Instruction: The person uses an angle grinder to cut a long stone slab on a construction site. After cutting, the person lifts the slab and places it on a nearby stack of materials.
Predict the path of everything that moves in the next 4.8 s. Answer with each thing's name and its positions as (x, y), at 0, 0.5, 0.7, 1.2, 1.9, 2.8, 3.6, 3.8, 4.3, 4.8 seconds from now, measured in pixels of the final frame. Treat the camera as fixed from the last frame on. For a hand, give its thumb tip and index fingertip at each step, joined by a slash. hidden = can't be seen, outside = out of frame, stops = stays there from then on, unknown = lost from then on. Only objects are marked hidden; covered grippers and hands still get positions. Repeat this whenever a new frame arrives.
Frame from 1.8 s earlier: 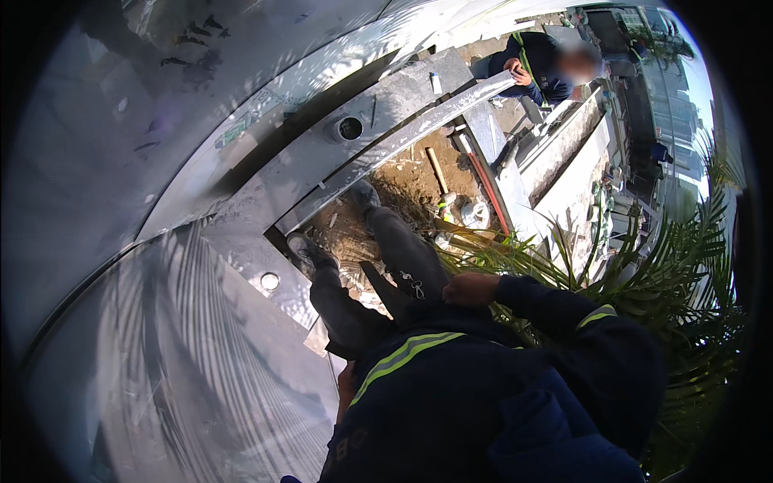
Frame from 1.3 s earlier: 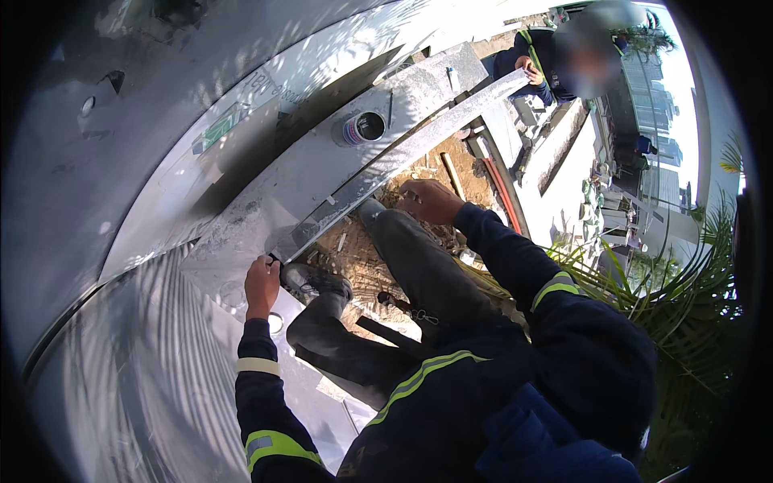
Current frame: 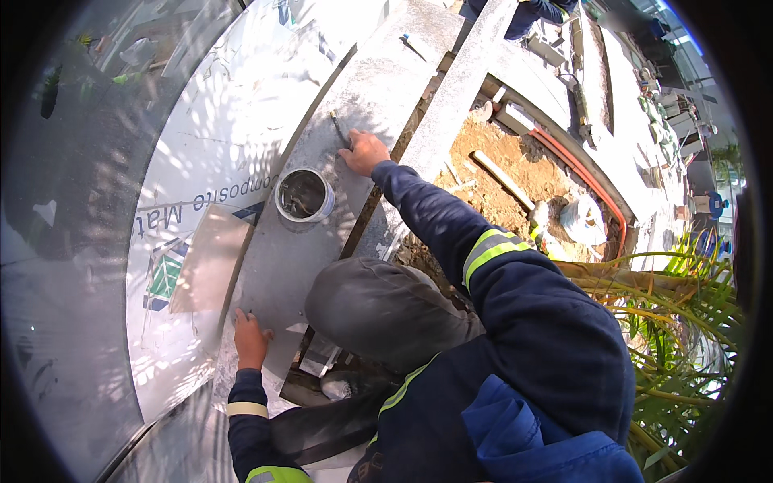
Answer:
open blue and white can: (304, 198) (304, 198) (304, 198) (304, 198) (285, 234) (228, 400) stops
white tube with blue cap: (414, 47) (414, 47) (414, 47) (414, 47) (414, 47) (414, 47) (414, 47) (414, 47) (418, 38) (254, 243)
thin dark pencil: (339, 130) (339, 130) (339, 130) (339, 130) (339, 130) (339, 130) (385, 83) (389, 80) (405, 45) (250, 233)
left hand: (269, 335)/(250, 317) (238, 320)/(217, 308) (234, 314)/(211, 302) (223, 339)/(201, 327) (349, 399)/(298, 373) (325, 408)/(288, 384) (300, 384)/(280, 372) (301, 380)/(282, 368) (306, 377)/(285, 366) (320, 376)/(291, 365)
right hand: (343, 151)/(353, 141) (395, 152)/(405, 142) (377, 137)/(387, 125) (361, 119)/(373, 100) (302, 232)/(246, 216) (220, 284)/(188, 271) (387, 84)/(387, 81) (387, 82)/(389, 74) (417, 47)/(425, 37) (272, 229)/(258, 220)

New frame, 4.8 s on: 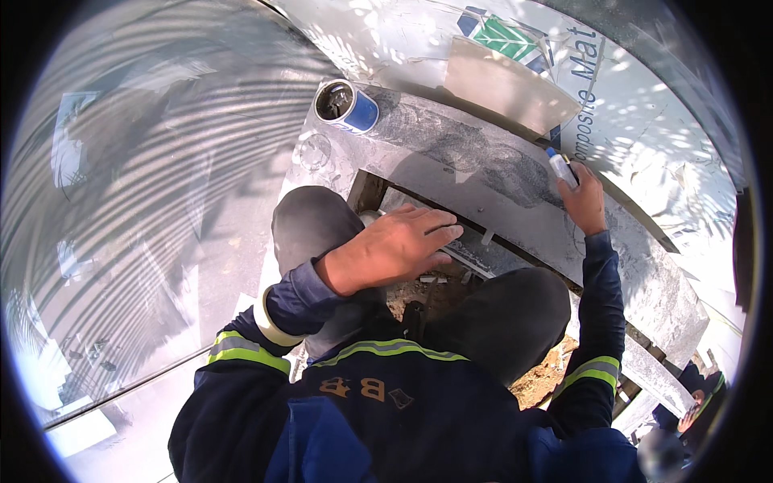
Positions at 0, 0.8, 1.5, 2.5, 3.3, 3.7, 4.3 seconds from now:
white tube with blue cap: (562, 168) (392, 117) stops
thin dark pencil: (569, 163) (414, 105) (409, 129) stops
long narrow stone slab: (519, 267) (519, 267) (519, 267) (557, 303) (562, 304) (569, 311) (583, 327)
left hand: (441, 261)/(461, 229) (405, 301)/(433, 269) (316, 245)/(341, 214) (394, 234)/(410, 214) (467, 243)/(490, 222) (477, 193)/(498, 176) (465, 165)/(482, 149)
right hand: (565, 183)/(572, 167) (419, 121)/(428, 113) (517, 169)/(521, 147) (503, 299)/(517, 292) (474, 249)/(493, 238) (508, 316)/(510, 305) (619, 349)/(624, 351)

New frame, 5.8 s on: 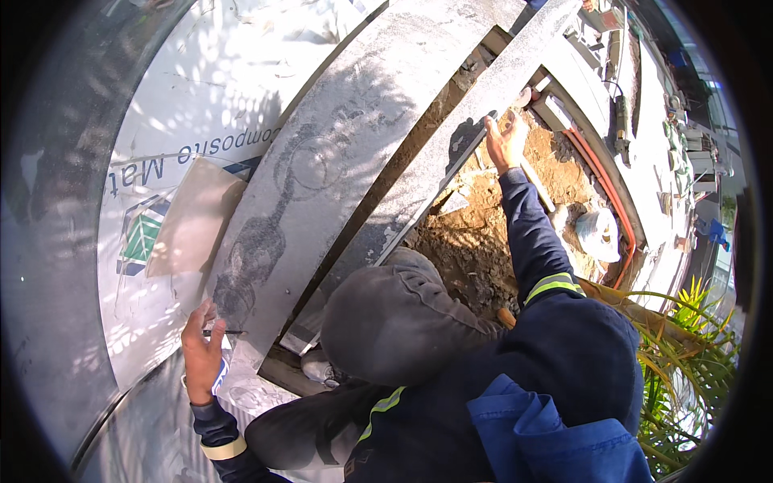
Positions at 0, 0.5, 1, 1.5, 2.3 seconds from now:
long narrow stone slab: (437, 163) (454, 127) (406, 195) (391, 217) (384, 240)
left hand: (224, 323)/(211, 304) (261, 326)/(247, 293) (305, 360)/(290, 346) (322, 319)/(298, 305) (319, 332)/(303, 318)
right hand: (485, 117)/(509, 110) (448, 141)/(473, 135) (457, 151)/(462, 145) (464, 153)/(453, 127) (446, 185)/(412, 156)

